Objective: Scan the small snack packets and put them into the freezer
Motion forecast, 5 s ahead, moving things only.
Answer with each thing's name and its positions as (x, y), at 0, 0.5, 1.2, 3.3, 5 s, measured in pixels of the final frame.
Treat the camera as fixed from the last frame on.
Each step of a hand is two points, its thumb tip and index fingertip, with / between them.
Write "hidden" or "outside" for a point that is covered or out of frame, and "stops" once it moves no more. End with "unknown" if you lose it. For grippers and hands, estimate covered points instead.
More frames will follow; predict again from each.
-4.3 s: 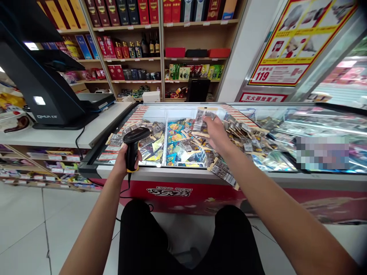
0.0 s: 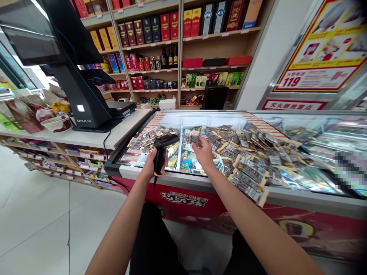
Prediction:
black barcode scanner: (162, 149) (151, 145) (138, 147) (160, 145) (153, 144)
small brown snack packet: (193, 137) (188, 140) (173, 138) hidden hidden
small brown snack packet: hidden hidden hidden (196, 129) (173, 135)
left hand: (156, 147)/(168, 152) (145, 145)/(157, 151) (133, 145)/(142, 151) (154, 143)/(166, 150) (148, 143)/(157, 149)
right hand: (191, 142)/(191, 138) (188, 141)/(190, 136) (175, 144)/(184, 131) (194, 126)/(193, 127) (177, 133)/(177, 134)

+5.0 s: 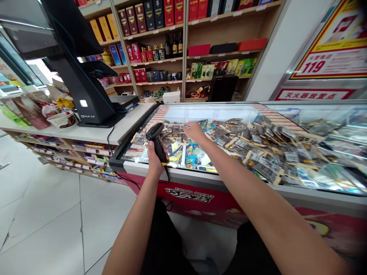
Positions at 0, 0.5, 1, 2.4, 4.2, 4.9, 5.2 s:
black barcode scanner: (157, 140) (182, 128) (180, 128) (162, 123) (177, 126) (187, 132) (179, 126)
small brown snack packet: hidden (215, 133) (216, 123) (195, 125) hidden hidden hidden
small brown snack packet: hidden hidden hidden hidden (214, 122) (215, 114) (213, 117)
left hand: (152, 139)/(162, 144) (177, 122)/(188, 132) (175, 122)/(185, 131) (156, 120)/(168, 122) (173, 123)/(183, 127) (184, 132)/(190, 139) (174, 124)/(184, 129)
right hand: (183, 128)/(182, 129) (209, 136)/(221, 129) (215, 125)/(222, 116) (195, 118)/(195, 122) (211, 127)/(219, 118) (215, 112)/(216, 111) (215, 113)/(215, 114)

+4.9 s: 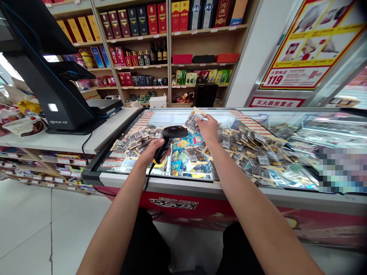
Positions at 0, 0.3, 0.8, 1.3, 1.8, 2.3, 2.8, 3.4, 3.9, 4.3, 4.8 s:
black barcode scanner: (169, 139) (159, 133) (141, 129) (142, 129) (159, 131) (158, 131) (167, 139) (160, 134) (137, 130) (139, 130) (157, 130)
small brown snack packet: (194, 120) (193, 123) (160, 133) (159, 133) hidden hidden hidden hidden hidden hidden hidden
small brown snack packet: hidden hidden hidden hidden (197, 126) (189, 114) (194, 120) (191, 125) (161, 131) (161, 133) hidden
left hand: (164, 139)/(172, 145) (154, 131)/(165, 135) (134, 128)/(148, 128) (134, 127)/(150, 127) (154, 130)/(166, 133) (153, 131)/(165, 134) (162, 139)/(171, 146) (155, 133)/(166, 139) (131, 129)/(142, 133) (133, 129)/(144, 132) (152, 128)/(164, 133)
right hand: (195, 118)/(196, 117) (195, 119)/(196, 119) (162, 127)/(163, 129) (175, 124)/(178, 122) (197, 129)/(201, 125) (186, 117)/(188, 114) (195, 117)/(192, 119) (192, 123)/(192, 121) (160, 130)/(160, 128) (169, 127)/(171, 124) (203, 129)/(204, 125)

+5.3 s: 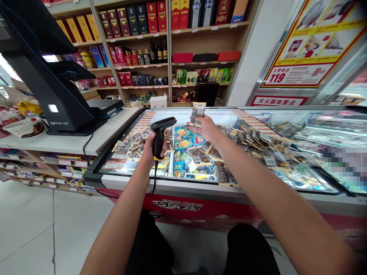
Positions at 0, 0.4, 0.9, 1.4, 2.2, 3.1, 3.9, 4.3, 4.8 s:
black barcode scanner: (160, 132) (169, 138) (172, 143) (148, 131) (158, 133) (168, 137) (163, 136) (174, 144) (174, 144)
small brown snack packet: (198, 114) (196, 122) (197, 124) (182, 130) (172, 137) hidden hidden hidden hidden
small brown snack packet: hidden hidden hidden hidden hidden (215, 126) (195, 121) (197, 127) (197, 127)
left hand: (155, 129)/(167, 135) (164, 137)/(172, 144) (168, 141)/(174, 151) (141, 127)/(155, 132) (154, 130)/(163, 137) (166, 135)/(172, 143) (160, 134)/(169, 142) (171, 142)/(173, 152) (170, 143)/(174, 153)
right hand: (193, 118)/(193, 114) (206, 111)/(189, 117) (206, 114)/(190, 117) (185, 131)/(184, 130) (178, 135)/(179, 133) (210, 129)/(217, 123) (204, 112)/(191, 115) (203, 119)/(191, 121) (203, 117)/(191, 122)

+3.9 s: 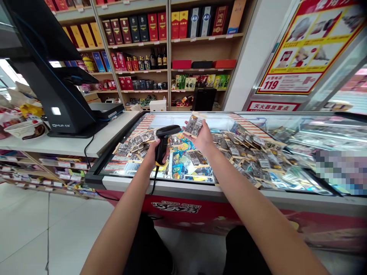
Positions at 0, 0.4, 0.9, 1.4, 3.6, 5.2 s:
black barcode scanner: (164, 139) (174, 147) (174, 147) (152, 135) (164, 137) (156, 136)
small brown snack packet: (194, 125) (196, 131) (196, 131) (186, 135) hidden hidden
small brown snack packet: hidden hidden hidden hidden (213, 118) (188, 133)
left hand: (161, 137)/(170, 145) (171, 144)/(173, 154) (171, 145)/(174, 155) (146, 131)/(158, 136) (161, 136)/(168, 142) (153, 133)/(162, 138)
right hand: (203, 116)/(190, 119) (202, 123)/(191, 125) (202, 122)/(190, 126) (185, 136)/(189, 133) (205, 115)/(207, 115) (186, 133)/(187, 130)

